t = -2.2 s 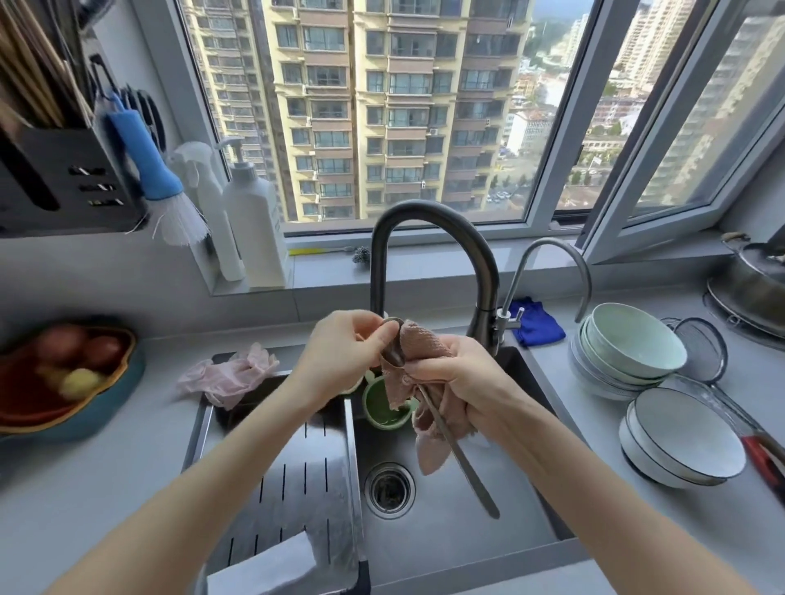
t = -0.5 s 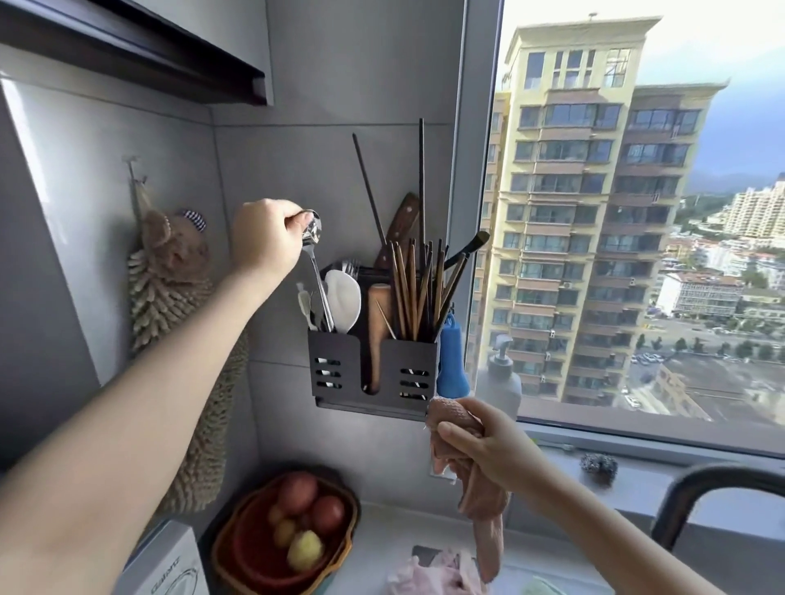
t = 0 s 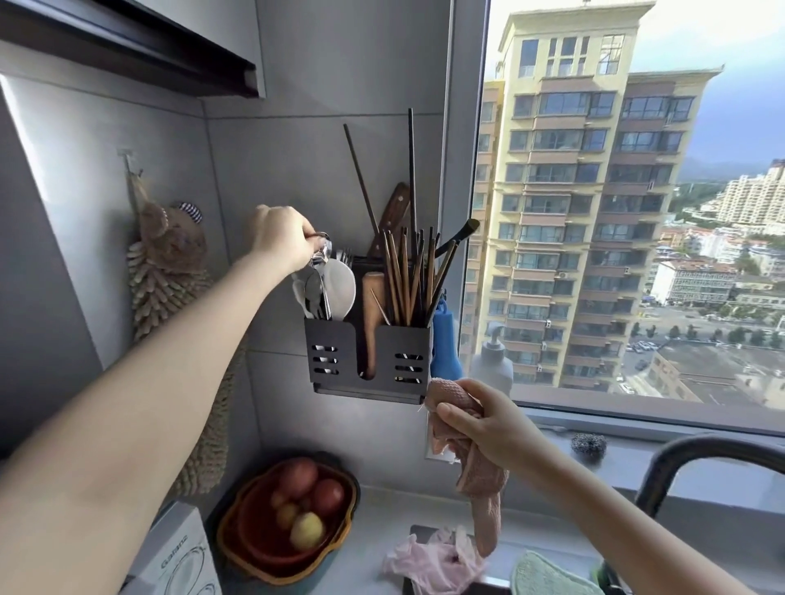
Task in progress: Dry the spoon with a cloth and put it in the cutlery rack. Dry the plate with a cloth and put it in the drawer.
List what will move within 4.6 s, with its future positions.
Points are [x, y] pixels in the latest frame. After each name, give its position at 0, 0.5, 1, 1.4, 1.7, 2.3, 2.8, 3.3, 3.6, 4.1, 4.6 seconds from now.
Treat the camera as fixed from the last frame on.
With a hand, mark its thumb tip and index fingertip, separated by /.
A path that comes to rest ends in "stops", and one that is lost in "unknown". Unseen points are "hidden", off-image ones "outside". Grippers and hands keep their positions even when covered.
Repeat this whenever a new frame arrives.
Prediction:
dusty pink dish cloth: [470, 454] [547, 514] outside hidden hidden hidden hidden outside outside outside outside
left hand: [324, 234]/[312, 235] [329, 260]/[312, 240] outside outside outside outside outside outside outside outside outside
right hand: [433, 406]/[436, 401] [516, 447]/[514, 439] outside unknown

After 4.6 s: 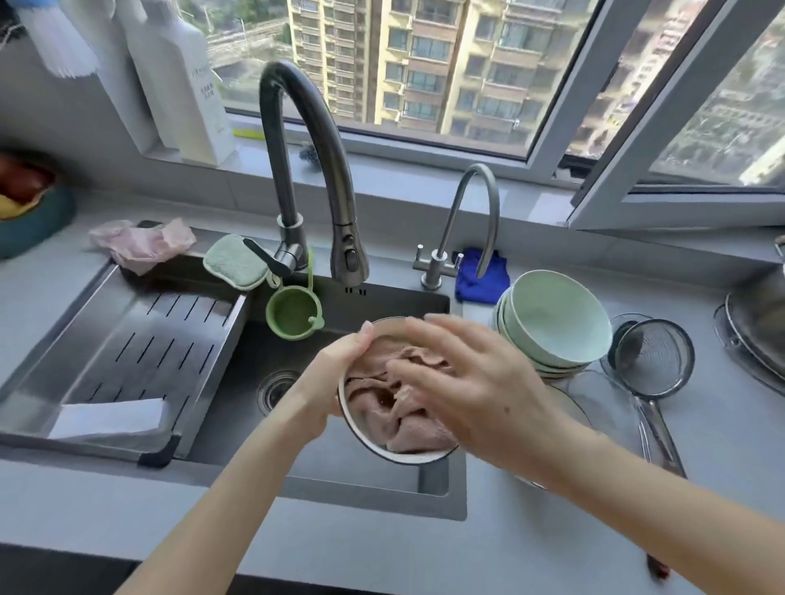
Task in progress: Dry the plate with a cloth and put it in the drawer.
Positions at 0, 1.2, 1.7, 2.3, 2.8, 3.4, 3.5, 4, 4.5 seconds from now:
dusty pink dish cloth: [392, 402] [417, 458] [440, 432] [450, 425] [478, 405] [536, 355] [576, 321] [580, 323] [590, 312]
white bowl with dark rim: [399, 393] [445, 411] [468, 385] [473, 389] [470, 362] [476, 344] [503, 371] [494, 284] [521, 273]
left hand: [374, 319]/[404, 341] [416, 397]/[423, 391] [431, 400]/[439, 391] [440, 382]/[454, 385] [423, 386]/[442, 364] [462, 403]/[491, 409] [458, 416]/[482, 404] [481, 333]/[478, 311] [493, 332]/[515, 321]
right hand: [412, 382]/[395, 360] [406, 462]/[395, 455] [427, 430]/[419, 416] [440, 439]/[440, 436] [463, 424]/[480, 419] [550, 330]/[554, 276] [582, 295]/[558, 262] [559, 269]/[549, 263] [532, 332]/[616, 225]

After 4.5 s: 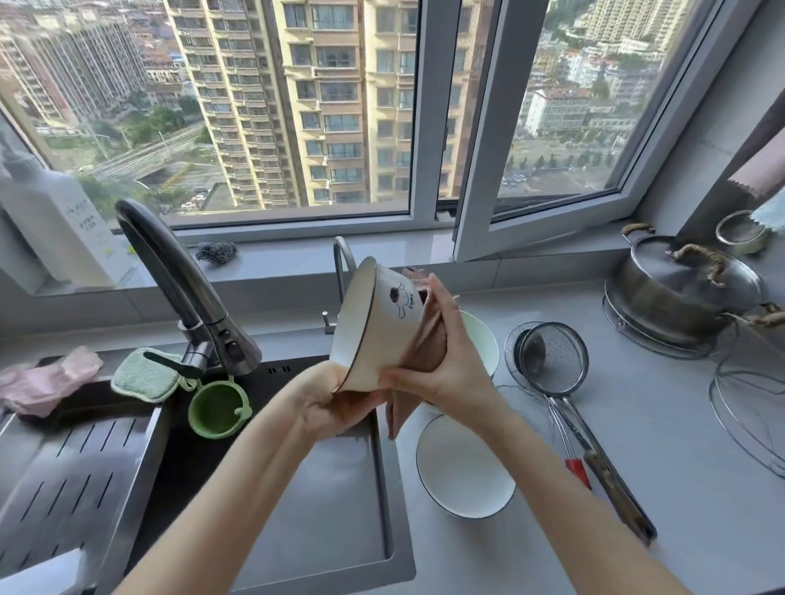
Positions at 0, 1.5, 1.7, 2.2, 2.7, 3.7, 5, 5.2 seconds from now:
dusty pink dish cloth: [421, 350] outside outside hidden hidden hidden hidden hidden
white bowl with dark rim: [380, 325] [657, 516] outside hidden hidden hidden hidden hidden
left hand: [372, 384]/[389, 368] [557, 482]/[610, 445] outside unknown
right hand: [374, 382]/[425, 273] [716, 568]/outside outside unknown

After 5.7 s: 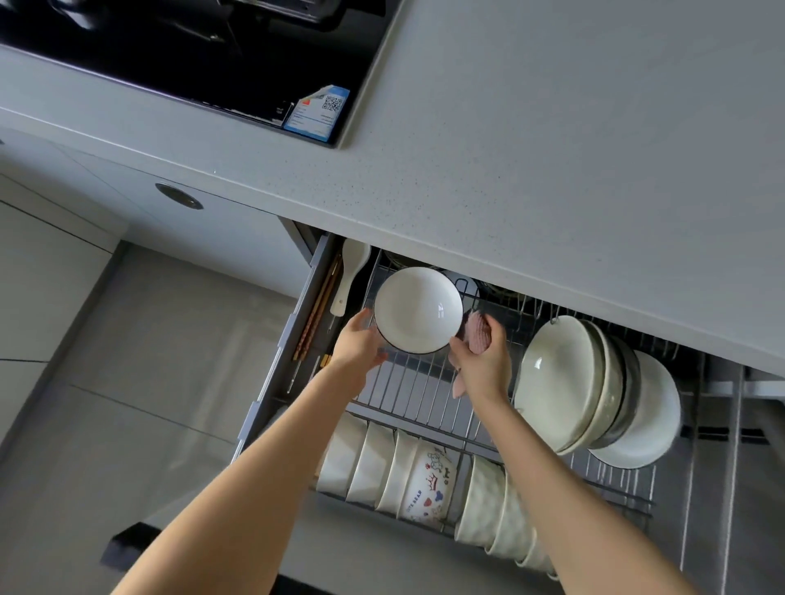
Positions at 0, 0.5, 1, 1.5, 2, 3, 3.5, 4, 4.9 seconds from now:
dusty pink dish cloth: [473, 340] [321, 386] outside hidden hidden hidden hidden hidden hidden
white bowl with dark rim: [418, 309] [394, 328] hidden hidden hidden hidden hidden hidden hidden
left hand: [376, 343]/[367, 307] [301, 398]/[308, 329] unknown
right hand: [452, 338]/[480, 315] [303, 339]/[303, 323] unknown

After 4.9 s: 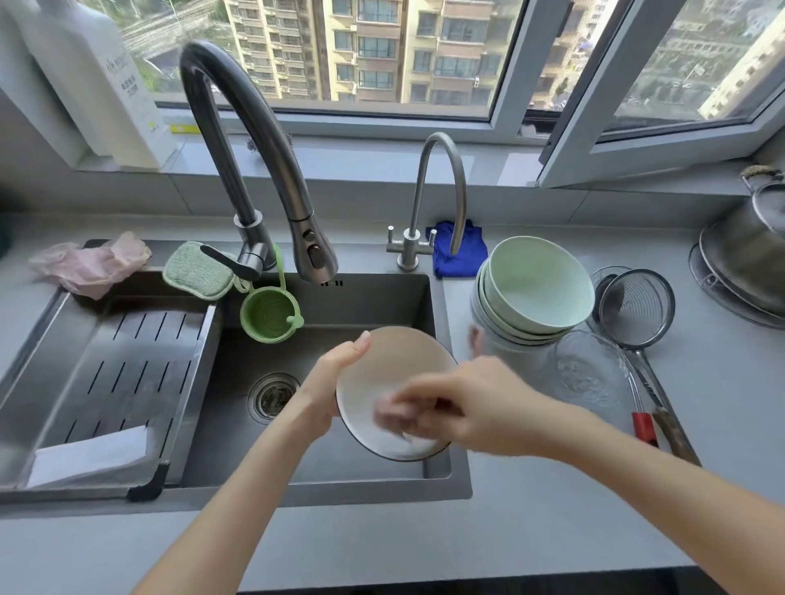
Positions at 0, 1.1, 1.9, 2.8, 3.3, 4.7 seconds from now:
dusty pink dish cloth: [411, 412] [412, 409] [454, 382] [485, 329] [553, 313] [568, 358]
white bowl with dark rim: [397, 393] [433, 380] [472, 362] [434, 314] [468, 295] [446, 269]
left hand: [373, 331]/[385, 349] [429, 315]/[445, 344] [451, 342]/[471, 329] [453, 366]/[464, 348] [439, 336]/[444, 328] [412, 304]/[419, 284]
right hand: [410, 410]/[383, 396] [457, 425]/[405, 412] [485, 387]/[455, 386] [466, 364]/[473, 309] [534, 240]/[503, 221] [586, 314]/[593, 273]

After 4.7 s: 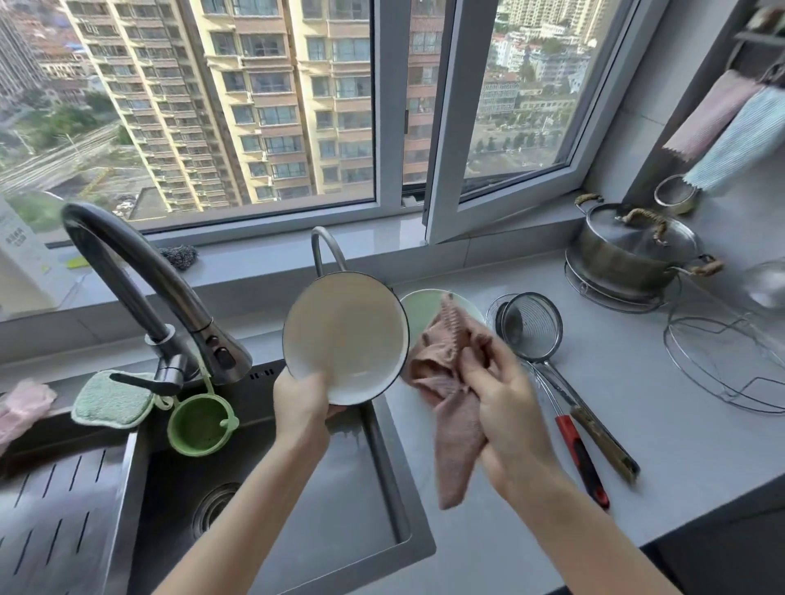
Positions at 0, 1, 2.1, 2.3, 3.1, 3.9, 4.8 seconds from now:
dusty pink dish cloth: [450, 390] [682, 540] hidden hidden hidden hidden hidden
white bowl with dark rim: [346, 339] [721, 571] hidden hidden hidden outside outside
left hand: [327, 377]/[327, 357] [697, 492]/[702, 506] unknown
right hand: [454, 350]/[447, 317] [658, 563]/[642, 489] unknown

